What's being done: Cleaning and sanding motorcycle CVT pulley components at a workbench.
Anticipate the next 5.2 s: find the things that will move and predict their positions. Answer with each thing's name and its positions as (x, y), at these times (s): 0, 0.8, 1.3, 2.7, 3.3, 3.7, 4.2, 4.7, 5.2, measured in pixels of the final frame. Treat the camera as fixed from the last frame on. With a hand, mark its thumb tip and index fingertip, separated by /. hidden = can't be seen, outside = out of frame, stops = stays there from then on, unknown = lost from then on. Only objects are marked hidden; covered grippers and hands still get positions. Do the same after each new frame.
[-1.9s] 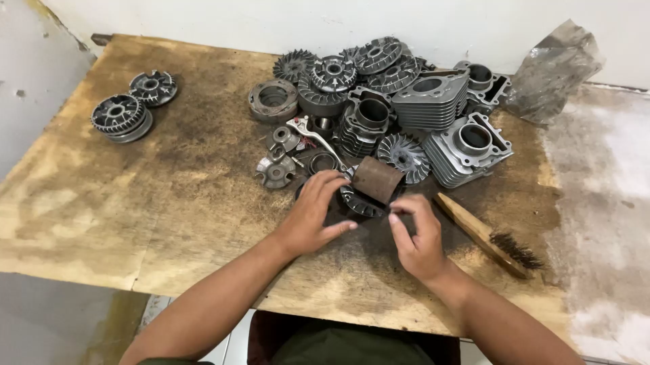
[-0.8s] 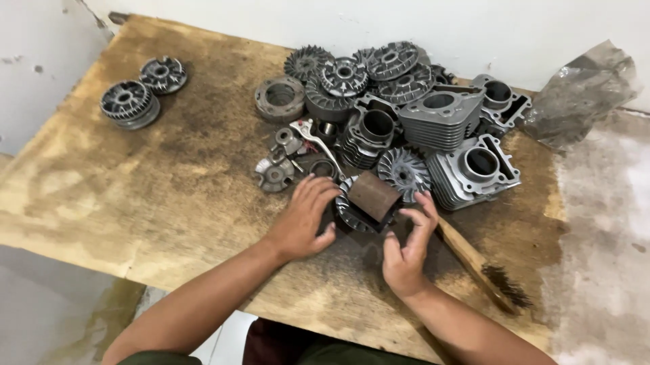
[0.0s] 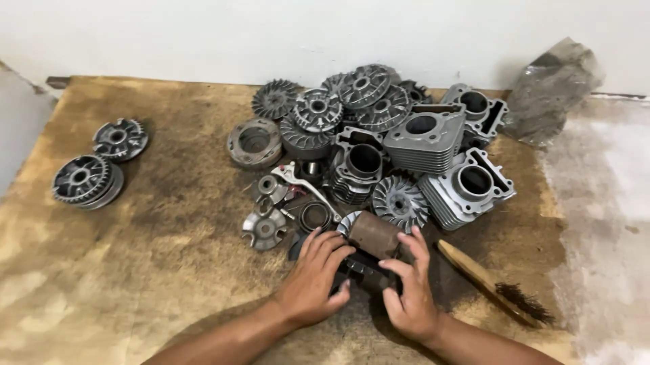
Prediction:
curled brown sandpaper: (373, 238) (377, 244) (375, 249) (369, 259) (373, 254) (372, 253) (366, 249) stops
finned pulley face disc: (363, 244) (369, 255) (366, 262) (359, 260) stops
left hand: (347, 282)/(352, 246) (348, 279)/(353, 252) (346, 283)/(355, 257) (339, 279)/(350, 258) (338, 274)/(347, 253) (340, 274)/(346, 250) (335, 223)/(333, 190) (313, 137)/(291, 96) (318, 135)/(295, 98)
right hand: (390, 283)/(383, 261) (391, 285)/(385, 263) (387, 291)/(378, 265) (390, 284)/(383, 263) (399, 262)/(401, 240) (397, 263)/(398, 242) (399, 245)/(399, 210) (357, 141)/(361, 114) (331, 120)/(336, 106)

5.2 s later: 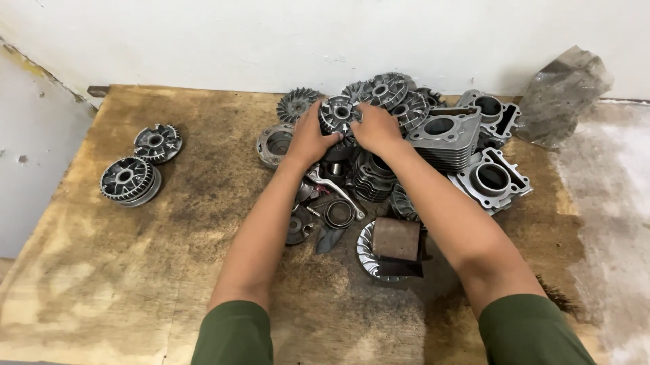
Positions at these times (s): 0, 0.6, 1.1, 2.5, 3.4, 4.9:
curled brown sandpaper: (397, 242) (397, 242) (397, 242) (421, 242) (467, 255) (419, 237)
ribbed silver variator pulley: (340, 115) (325, 99) (355, 203) (356, 236) (356, 230) (359, 239)
left hand: (343, 138)/(321, 102) (329, 108)/(297, 66) (309, 184)/(349, 167) (355, 233)/(342, 199) (323, 216)/(354, 208) (327, 209)/(367, 213)
right hand: (356, 123)/(360, 110) (361, 118)/(352, 96) (404, 227)/(386, 194) (462, 258)/(457, 252) (495, 271)/(483, 238) (418, 294)/(380, 273)

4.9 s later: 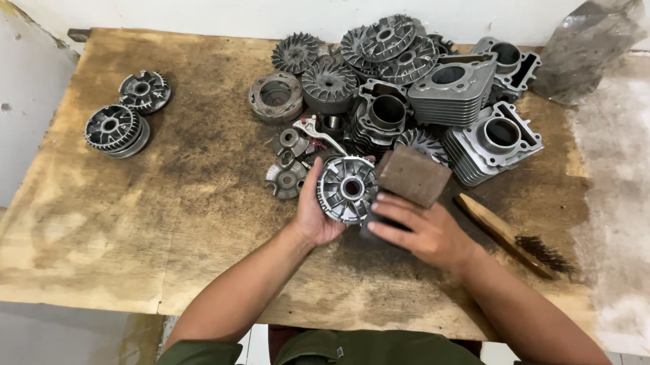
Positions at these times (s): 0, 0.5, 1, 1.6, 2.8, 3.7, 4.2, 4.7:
curled brown sandpaper: (408, 185) (415, 177) (424, 171) (408, 185) (394, 195) (388, 196) (398, 192) (398, 209)
ribbed silver variator pulley: (348, 189) (350, 188) (351, 186) (350, 187) (354, 192) (353, 196) (356, 198) (359, 204)
left hand: (315, 156)/(358, 162) (319, 159)/(355, 159) (319, 159)/(349, 161) (319, 165)/(352, 159) (319, 174)/(355, 170) (331, 169)/(369, 175) (336, 171)/(374, 182) (349, 173)/(382, 188)
right hand: (403, 242)/(367, 222) (397, 249)/(366, 225) (402, 226)/(373, 205) (397, 240)/(363, 217) (384, 265)/(349, 246) (381, 268)/(344, 249) (385, 263)/(350, 235) (377, 259)/(345, 243)

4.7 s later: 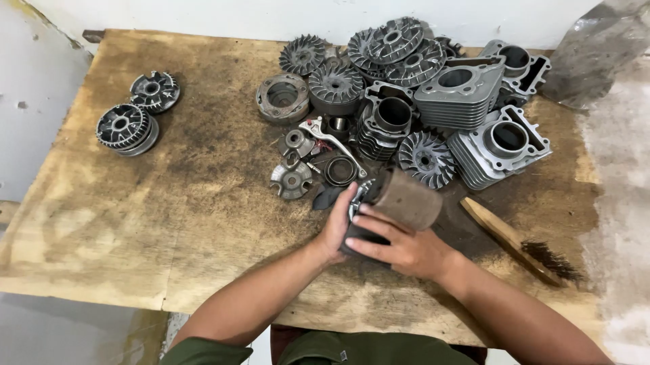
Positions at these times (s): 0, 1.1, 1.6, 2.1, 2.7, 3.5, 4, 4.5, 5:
curled brown sandpaper: (402, 207) (416, 187) (426, 182) (440, 148) (432, 117) (437, 120) (431, 128) (436, 120) (443, 120)
ribbed silver variator pulley: (364, 202) (366, 219) (372, 220) (380, 195) (374, 163) (375, 163) (377, 161) stops
left hand: (354, 171)/(386, 186) (360, 196)/(386, 204) (355, 189)/(392, 192) (359, 164)/(394, 167) (350, 138)/(384, 139) (350, 144)/(381, 147) (353, 144)/(383, 144) (348, 138)/(385, 137) (347, 141)/(380, 139)
right hand: (379, 256)/(349, 239) (376, 230)/(353, 227) (385, 207)/(362, 204) (387, 196)/(365, 182) (378, 158)/(359, 145) (388, 153)/(369, 137) (388, 155)/(370, 142) (380, 161)/(364, 147) (391, 151)/(374, 137)

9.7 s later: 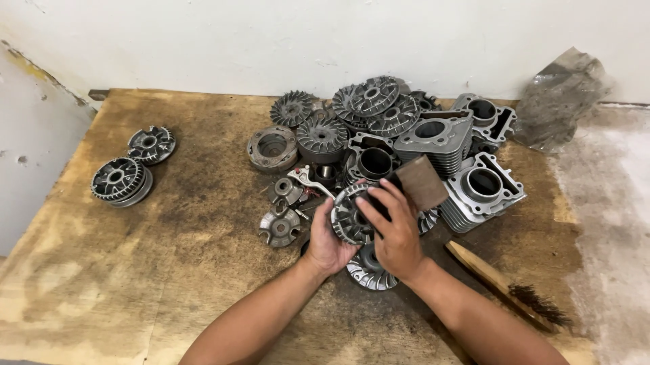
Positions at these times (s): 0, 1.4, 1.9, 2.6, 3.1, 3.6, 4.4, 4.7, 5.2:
curled brown sandpaper: (415, 186) (408, 190) (415, 188) (408, 187) (412, 184) (402, 193) (384, 193) (387, 191) (368, 212)
ribbed silver variator pulley: (357, 214) (353, 212) (351, 210) (350, 204) (344, 201) stops
left hand: (327, 197)/(357, 192) (322, 195)/(352, 188) (321, 195)/(348, 190) (317, 191)/(348, 188) (300, 184)/(344, 182) (301, 183)/(337, 179) (301, 194)/(335, 193) (303, 195)/(338, 194) (308, 193)/(343, 195)
right hand: (375, 213)/(357, 199) (362, 220)/(346, 203) (374, 213)/(353, 198) (367, 218)/(345, 206) (372, 216)/(349, 205) (368, 223)/(341, 215) (361, 236)/(329, 237) (360, 237)/(334, 232) (359, 244)/(324, 248)

